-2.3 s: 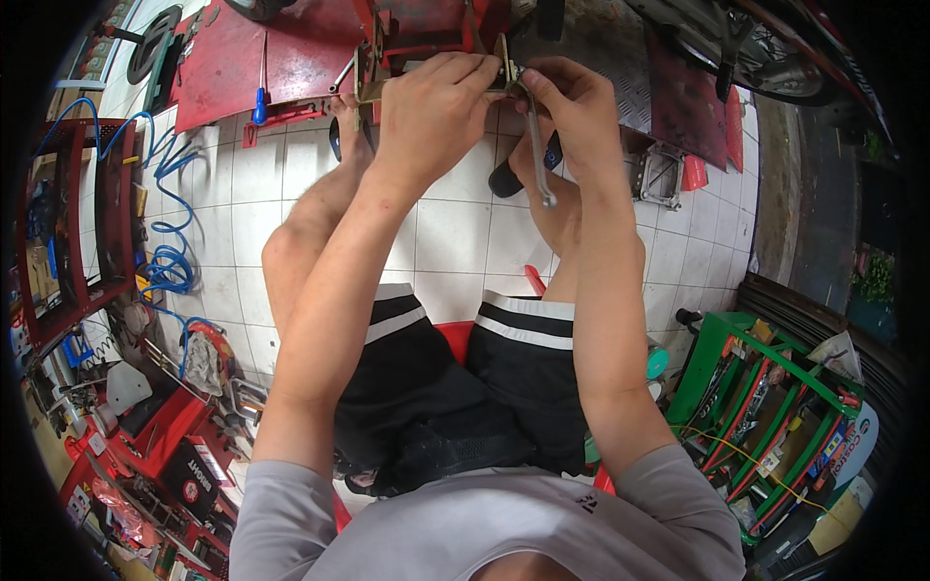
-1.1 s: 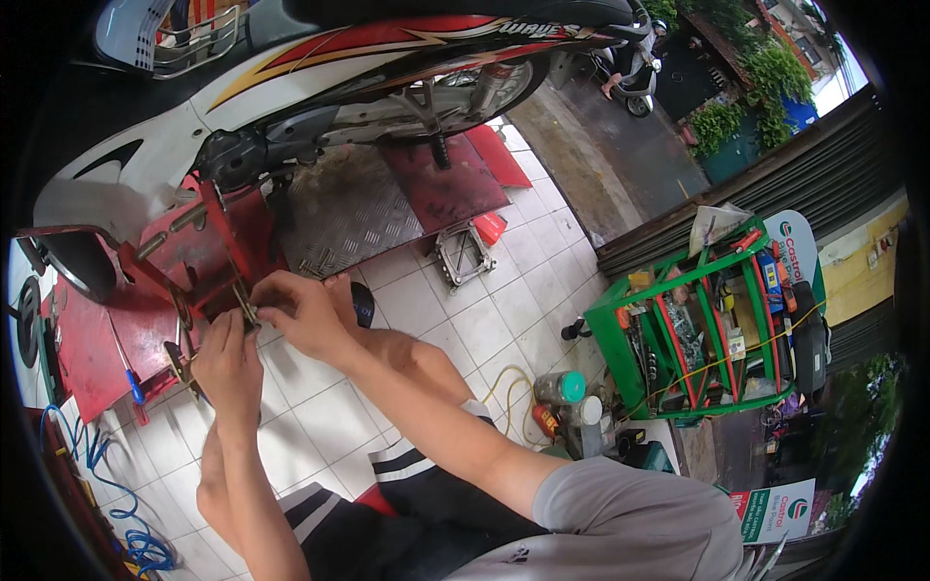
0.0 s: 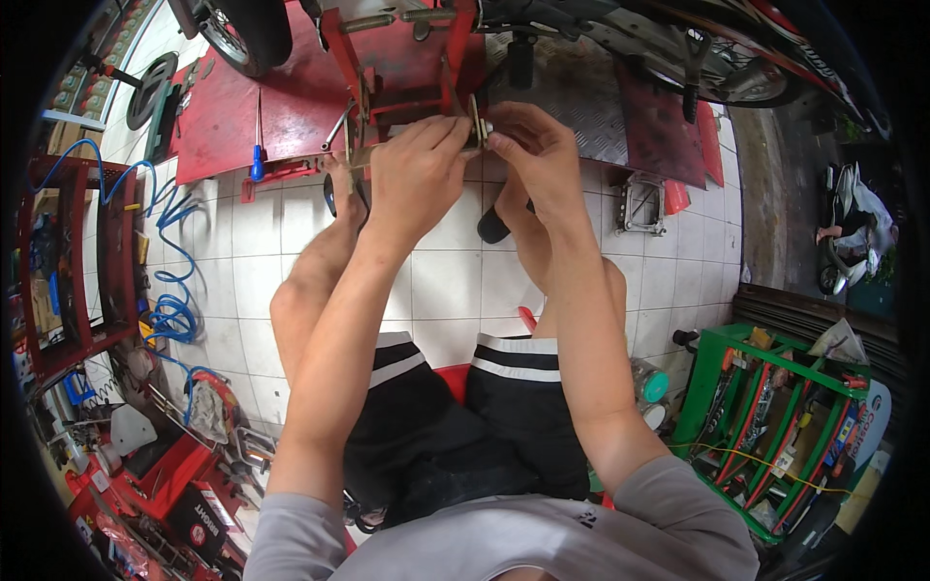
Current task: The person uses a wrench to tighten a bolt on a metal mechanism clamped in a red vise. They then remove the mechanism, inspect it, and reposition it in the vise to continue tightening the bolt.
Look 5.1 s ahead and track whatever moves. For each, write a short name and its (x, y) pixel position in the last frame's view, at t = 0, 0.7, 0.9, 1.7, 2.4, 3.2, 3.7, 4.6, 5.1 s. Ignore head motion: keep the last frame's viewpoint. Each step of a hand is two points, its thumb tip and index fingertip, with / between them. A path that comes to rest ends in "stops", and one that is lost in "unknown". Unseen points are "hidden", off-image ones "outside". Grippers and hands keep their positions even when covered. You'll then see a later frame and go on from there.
brass-coloured metal bracket mechanism: (414, 148) (413, 144) (417, 146) (432, 141) (409, 137) (421, 143) stops
silver wrench: (529, 203) hidden hidden (374, 201) (356, 162) (337, 117) stops
small silver nut: (487, 131) (614, 142) hidden hidden hidden hidden hidden hidden hidden
left hand: (463, 149)/(466, 121) (463, 145)/(466, 120) (469, 147)/(470, 121) (476, 141)/(478, 111) (468, 140)/(466, 107) (460, 149)/(466, 120) (463, 143)/(471, 111) (446, 154)/(443, 118) (452, 140)/(456, 115)
right hand: (491, 137)/(490, 116) (609, 136)/(614, 138) (616, 142)/(617, 146) (427, 210)/(428, 207) (445, 205)/(450, 204) (477, 150)/(488, 120) (476, 138)/(491, 115) (462, 144)/(477, 136) (470, 147)/(475, 140)

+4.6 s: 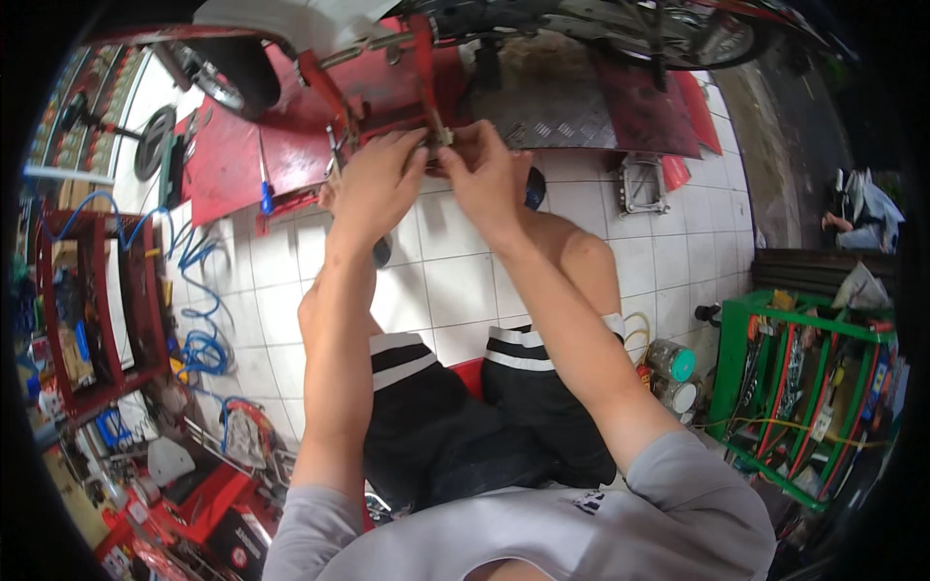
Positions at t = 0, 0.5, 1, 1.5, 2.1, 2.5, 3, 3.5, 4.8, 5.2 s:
left hand: (427, 164)/(420, 133) (430, 151)/(429, 128) (431, 146)/(430, 130) (433, 144)/(431, 127) (431, 144)/(430, 126) (434, 147)/(432, 128) (428, 146)/(422, 128) (404, 157)/(400, 155) (463, 213)/(469, 205) (417, 163)/(420, 126)
right hand: (440, 153)/(452, 143) (447, 154)/(451, 147) (450, 148)/(452, 145) (451, 147)/(453, 142) (449, 147)/(453, 141) (449, 147)/(454, 140) (451, 156)/(458, 151) (452, 147)/(462, 142) (427, 131)/(438, 121) (443, 138)/(454, 134)

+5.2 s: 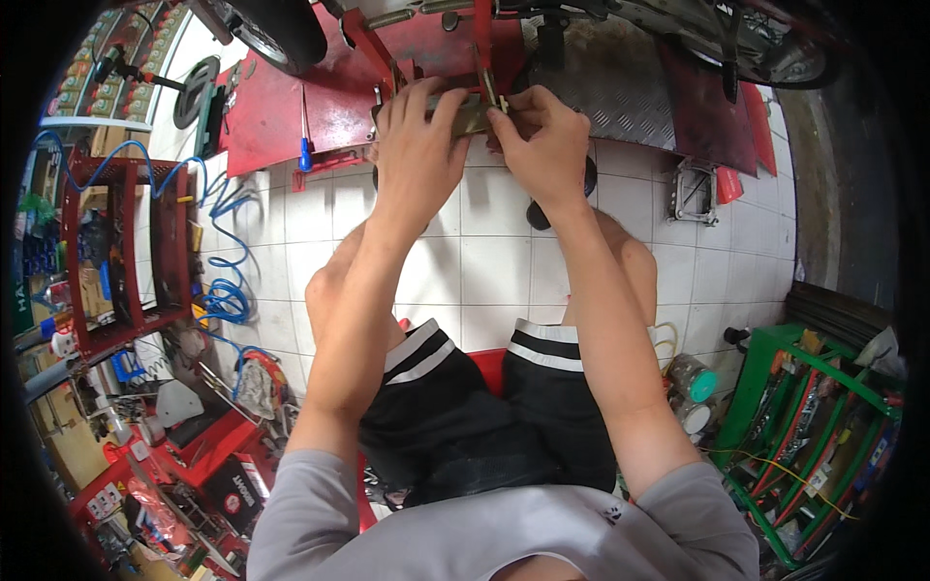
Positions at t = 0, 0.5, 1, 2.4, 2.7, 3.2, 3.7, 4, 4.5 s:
brass-coloured metal bracket mechanism: (448, 119) (452, 119) (452, 123) (466, 151) (490, 141) (457, 141) (480, 152) (450, 144) (444, 133)
short steel bolt: (503, 105) (515, 110) (526, 115) (554, 93) (618, 128) hidden hidden hidden hidden
small metal eye bolt: hidden hidden hidden hidden hidden hidden hidden (459, 141) (446, 126)
left hand: (462, 135)/(470, 96) (463, 132)/(490, 108) (458, 138)/(491, 112) (484, 120)/(496, 94) (503, 120)/(513, 94) (506, 110)/(516, 82) (499, 115)/(507, 88) (460, 115)/(458, 83) (437, 99)/(445, 89)
right hand: (494, 112)/(507, 110) (521, 121)/(514, 112) (525, 110)/(516, 108) (561, 95)/(549, 92) (611, 116)/(609, 121) (581, 132)/(581, 126) (514, 99)/(496, 98) (520, 76)/(492, 83) (509, 97)/(490, 109)

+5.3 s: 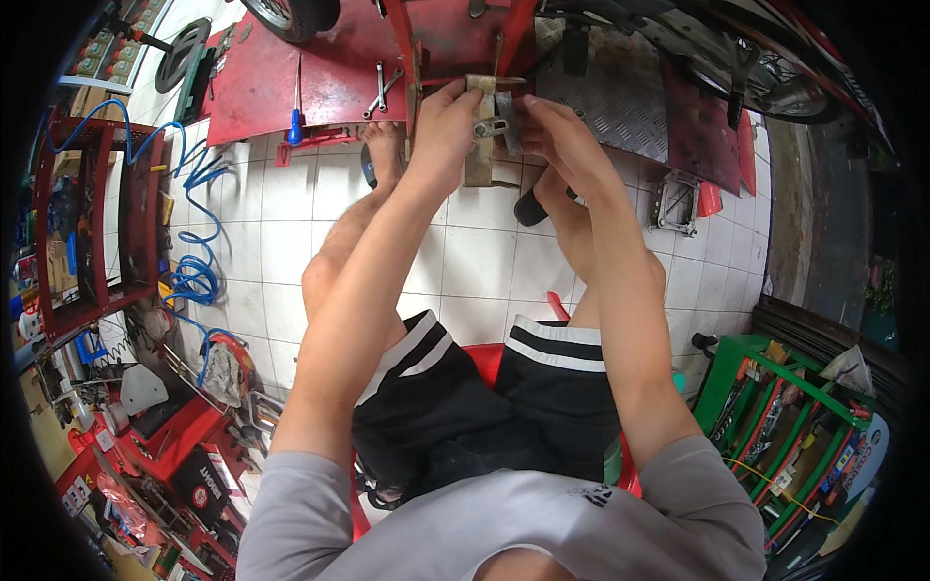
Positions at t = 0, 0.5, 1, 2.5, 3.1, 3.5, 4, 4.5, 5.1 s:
brass-coloured metal bracket mechanism: (482, 131) (492, 115) (493, 113) (544, 119) (549, 118) stops
small metal eye bolt: (488, 128) (498, 114) (503, 114) hidden hidden hidden hidden hidden hidden
left hand: (478, 87)/(492, 81) (476, 74)/(487, 65) (475, 85)/(484, 74) (527, 109)/(524, 89) (530, 112)/(530, 87) (533, 114)/(530, 91) (534, 114)/(529, 93) stops
right hand: (523, 105)/(509, 107) (514, 118)/(510, 113) (503, 150)/(515, 95) (565, 106)/(544, 105) stops

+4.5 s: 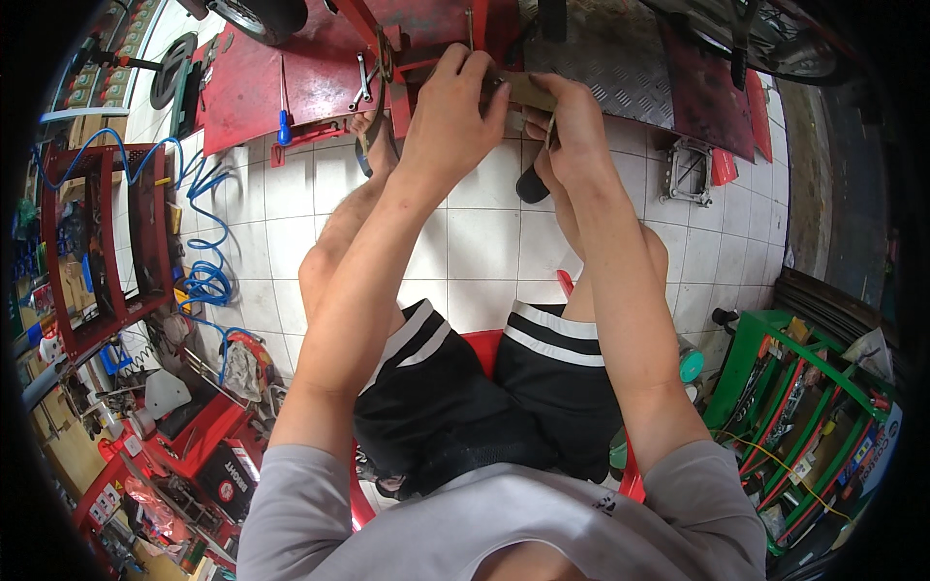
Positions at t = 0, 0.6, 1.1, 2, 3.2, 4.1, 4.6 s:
brass-coloured metal bracket mechanism: (523, 92) (522, 92) (525, 93) (668, 74) (535, 63) (532, 67) (534, 71)
small metal eye bolt: hidden hidden hidden (502, 148) (531, 81) (512, 58) hidden
left hand: (505, 86)/(494, 68) (504, 86)/(494, 74) (505, 86)/(490, 74) (513, 151)/(512, 144) (535, 86)/(540, 73) (502, 70)/(497, 63) (506, 76)/(507, 61)
right hand: (540, 74)/(517, 81) (539, 76)/(514, 78) (535, 79)/(509, 80) (694, 91)/(683, 83) (559, 67)/(547, 67) (540, 67)/(525, 71) (534, 69)/(521, 70)

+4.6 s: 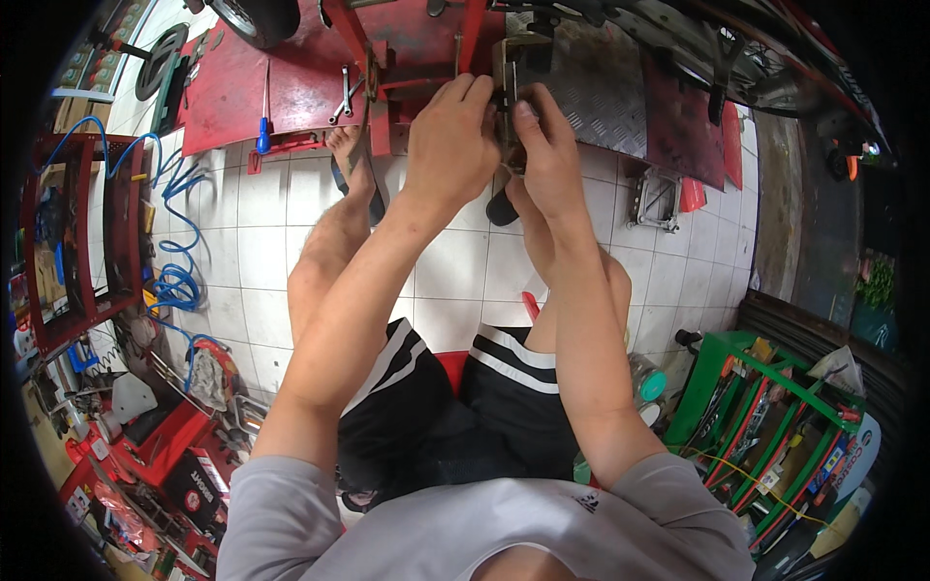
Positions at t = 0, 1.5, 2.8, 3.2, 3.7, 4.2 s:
left hand: (488, 109)/(491, 93) (510, 109)/(513, 90) (511, 110)/(515, 84) (510, 108)/(517, 85) (511, 110)/(515, 87) (515, 115)/(509, 88)
right hand: (516, 103)/(503, 103) (535, 97)/(523, 95) (541, 96)/(527, 100) (547, 93)/(522, 86) (542, 97)/(520, 85) (532, 103)/(514, 92)

